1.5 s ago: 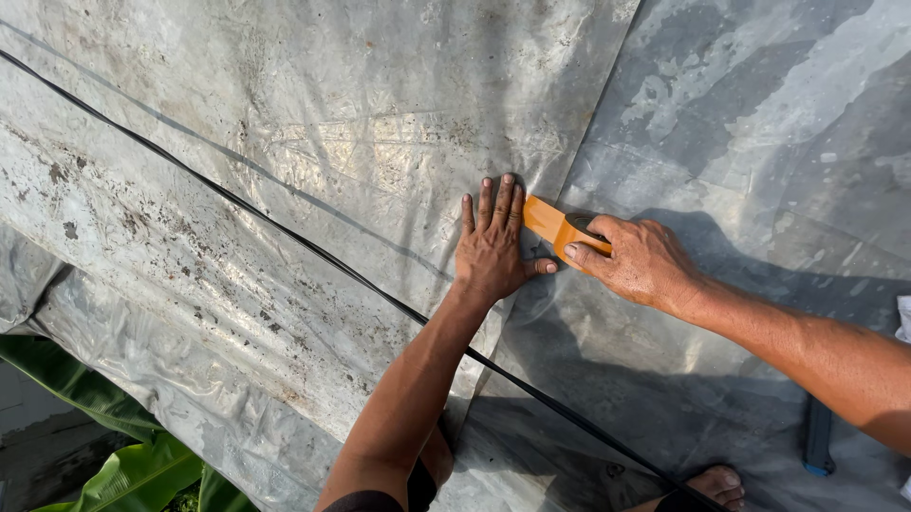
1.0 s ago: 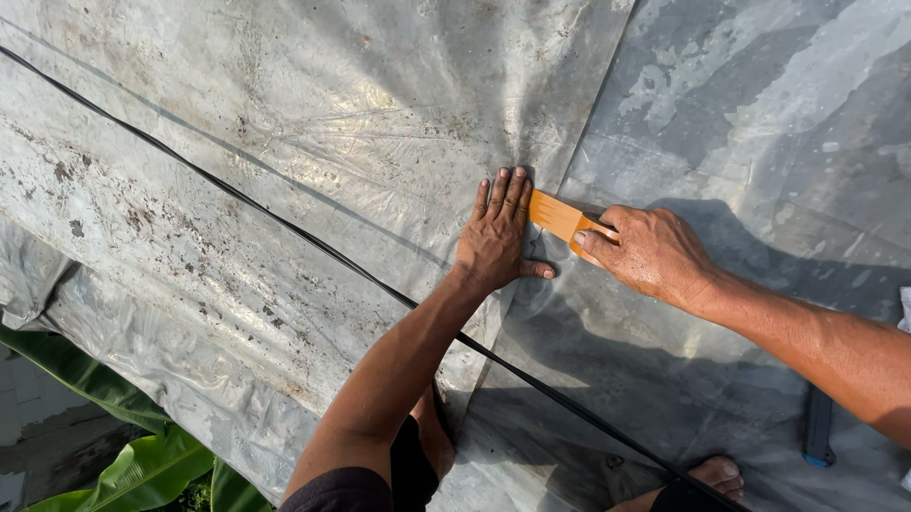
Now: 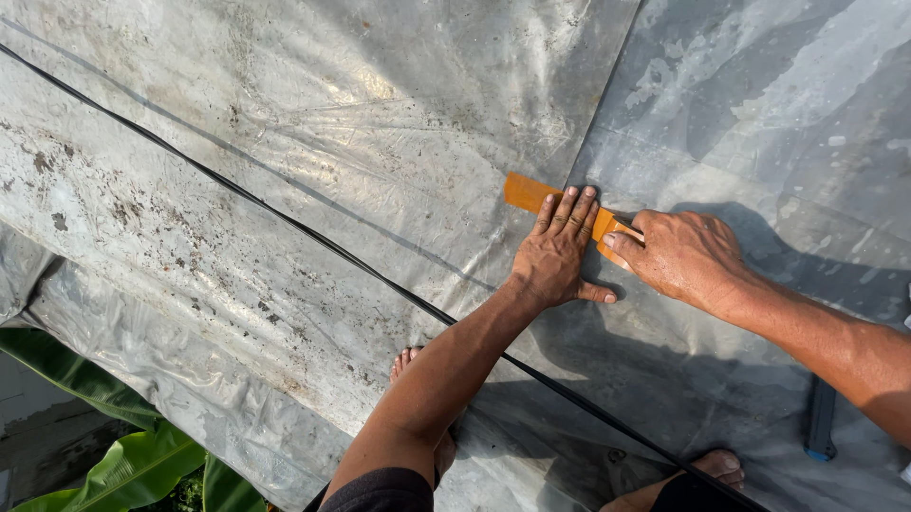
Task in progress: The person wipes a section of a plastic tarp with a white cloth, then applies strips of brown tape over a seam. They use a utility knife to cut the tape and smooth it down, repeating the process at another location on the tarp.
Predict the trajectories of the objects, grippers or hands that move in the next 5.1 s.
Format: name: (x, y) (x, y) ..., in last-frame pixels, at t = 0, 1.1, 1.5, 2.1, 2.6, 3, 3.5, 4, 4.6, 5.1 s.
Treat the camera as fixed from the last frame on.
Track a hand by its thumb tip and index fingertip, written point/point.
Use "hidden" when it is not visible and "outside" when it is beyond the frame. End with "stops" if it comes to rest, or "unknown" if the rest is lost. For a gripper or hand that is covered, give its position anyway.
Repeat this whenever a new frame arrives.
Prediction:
roll of brown tape: (621, 238) (888, 203) outside outside outside outside outside outside outside outside
black and blue utility knife: (821, 417) (821, 417) outside outside outside outside outside outside outside outside
left hand: (613, 306)/(591, 203) outside/(837, 182) outside/(848, 163) outside outside outside outside outside outside outside
right hand: (611, 246)/(647, 255) outside/(893, 180) outside outside outside outside outside outside (877, 121)/outside (899, 112)/outside

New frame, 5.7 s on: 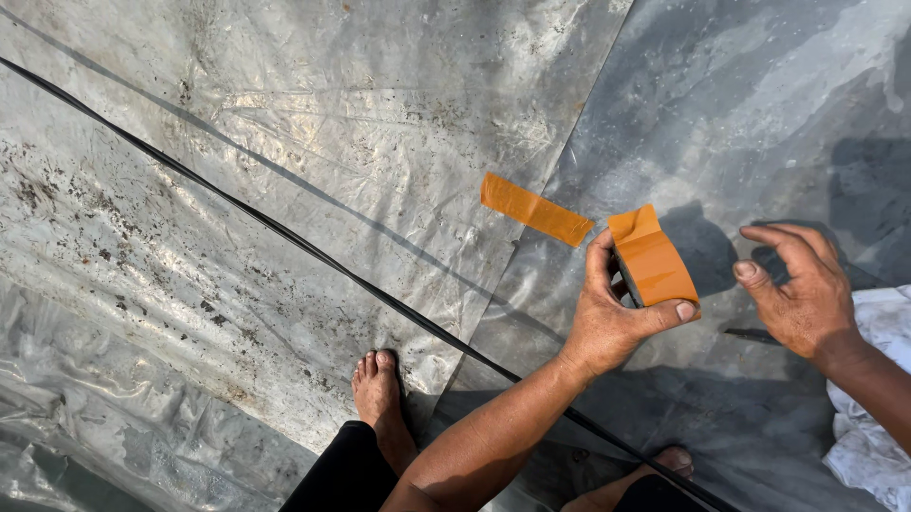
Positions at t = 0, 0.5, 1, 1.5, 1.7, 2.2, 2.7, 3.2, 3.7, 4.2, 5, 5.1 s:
roll of brown tape: (653, 267) (663, 270) (677, 250) (657, 233) (643, 227) (672, 218) (657, 213) (658, 202) (648, 208) (620, 206) (633, 220) (631, 219)
left hand: (690, 310)/(626, 226) (703, 285)/(626, 231) (658, 226)/(636, 240) (677, 239)/(668, 251) (693, 235)/(667, 238) (683, 199)/(682, 187) (658, 179)/(670, 182) (640, 185)/(644, 192) (563, 191)/(524, 131) (602, 261)/(577, 148) (656, 219)/(579, 221) (661, 220)/(588, 215)
right hand: (737, 267)/(757, 228) (619, 225)/(625, 220) (578, 190)/(581, 180) (576, 159)/(581, 144) (560, 154)/(564, 136) (517, 161)/(519, 141) (503, 162)/(501, 146) (534, 166)/(522, 46) (643, 204)/(664, 222) (615, 197)/(632, 207) (654, 207)/(652, 225) (658, 200)/(654, 229)

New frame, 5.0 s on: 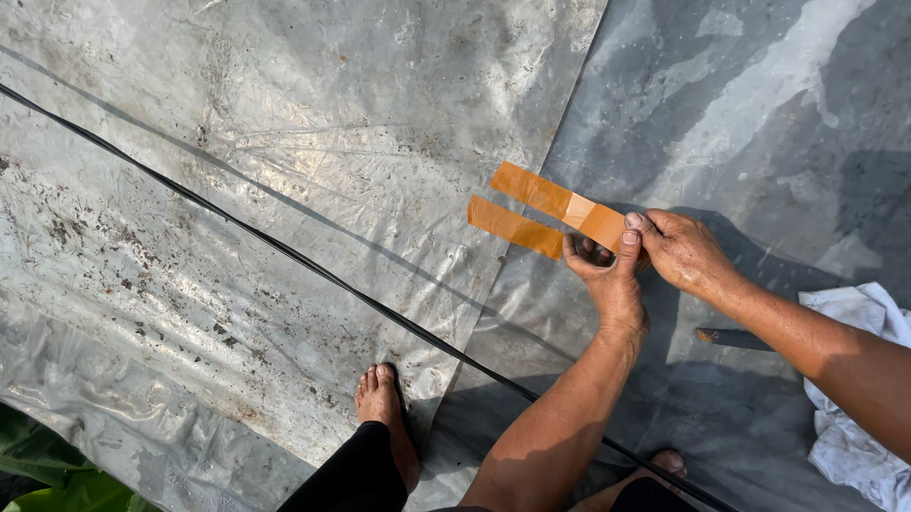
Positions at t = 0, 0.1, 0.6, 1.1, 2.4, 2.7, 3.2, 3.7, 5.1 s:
roll of brown tape: (615, 232) (612, 231) (629, 237) (647, 242) (715, 298) (736, 299) (678, 288) (504, 150) (469, 253)
black and blue utility knife: (740, 338) (740, 338) (733, 334) (642, 144) (560, 160) (578, 145) (699, 131) (787, 175) (787, 175)
left hand: (631, 230)/(569, 236) (635, 231)/(576, 230) (625, 226)/(587, 224) (636, 227)/(596, 218) (757, 358)/(682, 267) (770, 368)/(702, 271) (722, 346)/(660, 256) (540, 176)/(476, 106) (464, 269)/(457, 245)
right hand: (631, 220)/(633, 236) (634, 214)/(634, 240) (744, 355)/(727, 313) (646, 170)/(628, 171) (548, 215)/(550, 104) (560, 216)/(554, 109) (701, 157)/(723, 112) (509, 247)/(499, 199) (515, 255)/(516, 252)

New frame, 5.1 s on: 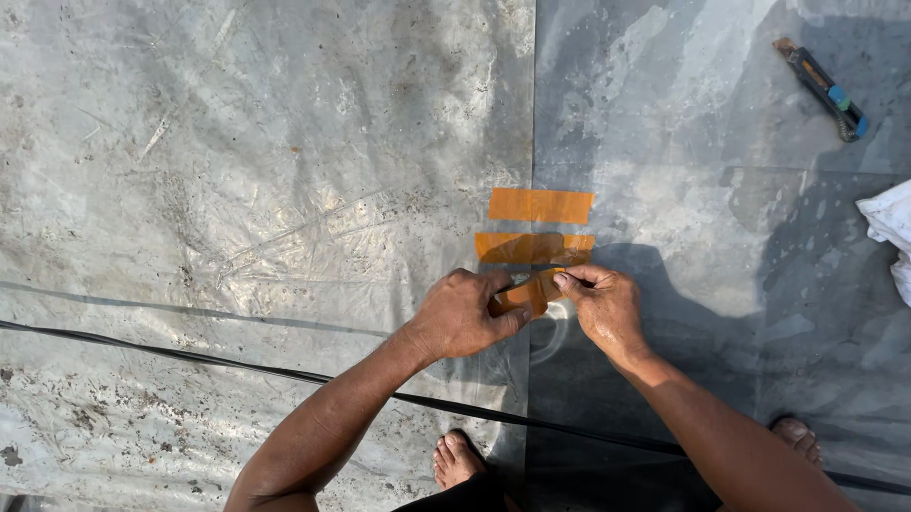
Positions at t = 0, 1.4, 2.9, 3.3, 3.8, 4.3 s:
roll of brown tape: (518, 294) (491, 220) (444, 225) (464, 219) (416, 202) (422, 208)
black and blue utility knife: (823, 90) (823, 90) (592, 234) (497, 270) (510, 267) (501, 249)
left hand: (526, 316)/(505, 292) (529, 240)/(489, 214) (453, 233)/(459, 222) (463, 228)/(457, 214) (408, 200)/(409, 193) (417, 205)/(419, 194)
right hand: (563, 276)/(561, 272) (494, 268)/(536, 227) (594, 256)/(601, 252) (489, 269)/(500, 276) (522, 261)/(497, 232) (515, 251)/(490, 211)

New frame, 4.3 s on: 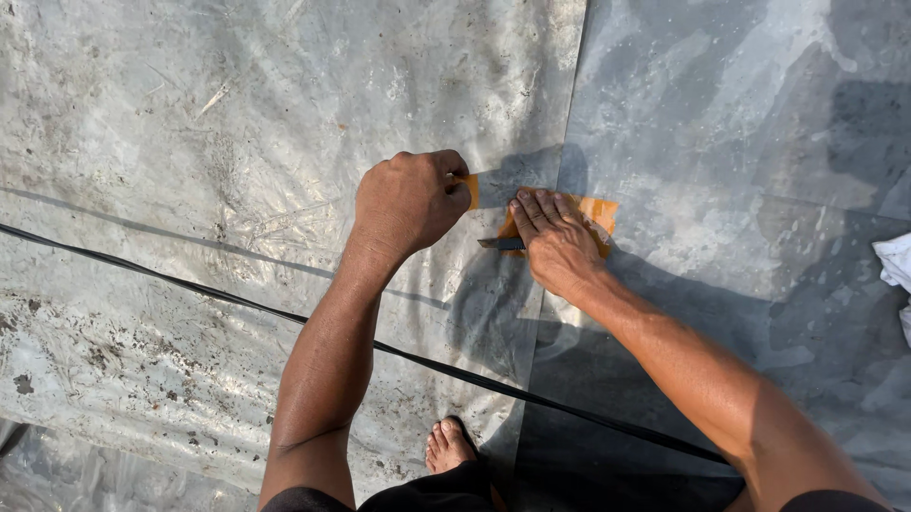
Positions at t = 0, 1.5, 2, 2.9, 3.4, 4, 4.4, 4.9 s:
roll of brown tape: (458, 191) (402, 240) (284, 449) (343, 410) outside (371, 461) (378, 466) (382, 468)
black and blue utility knife: (521, 243) (521, 202) (520, 234) (450, 248) (467, 262) (469, 263) (459, 278) (528, 347)
left hand: (455, 186)/(457, 178) (398, 235)/(399, 224) (257, 451)/(262, 438) (340, 406)/(333, 406) (365, 509)/outside (383, 429)/(350, 432) (387, 436)/(362, 440) (392, 437)/(366, 441)
right hand: (534, 248)/(515, 208) (546, 190)/(499, 174) (539, 228)/(499, 212) (469, 270)/(428, 256) (484, 295)/(436, 280) (487, 283)/(445, 273) (479, 296)/(436, 276) (510, 354)/(501, 344)

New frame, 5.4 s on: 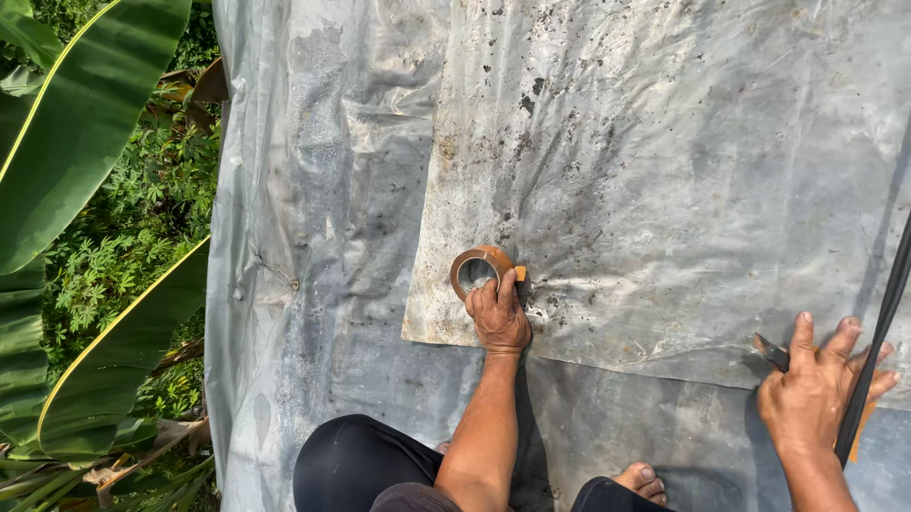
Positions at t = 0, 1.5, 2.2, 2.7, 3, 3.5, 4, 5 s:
roll of brown tape: (481, 273) (470, 270) (467, 259) (433, 185) (316, 175) (312, 205) (354, 186) (252, 236)
black and blue utility knife: (783, 360) (763, 340) (775, 326) (787, 221) (780, 238) stops
left hand: (515, 275)/(514, 251) (506, 284)/(505, 252) (501, 277)/(499, 242) (433, 191)/(421, 170) (305, 156)/(295, 142) (290, 180)/(279, 164) (331, 162)/(324, 141) (223, 227)/(215, 210)
right hand: (783, 369)/(805, 316) (763, 322)/(754, 265) (741, 324)/(749, 277) (763, 225)/(831, 191) (697, 332)/(729, 262) (862, 440)/(878, 429) outside (624, 273)/(579, 216)

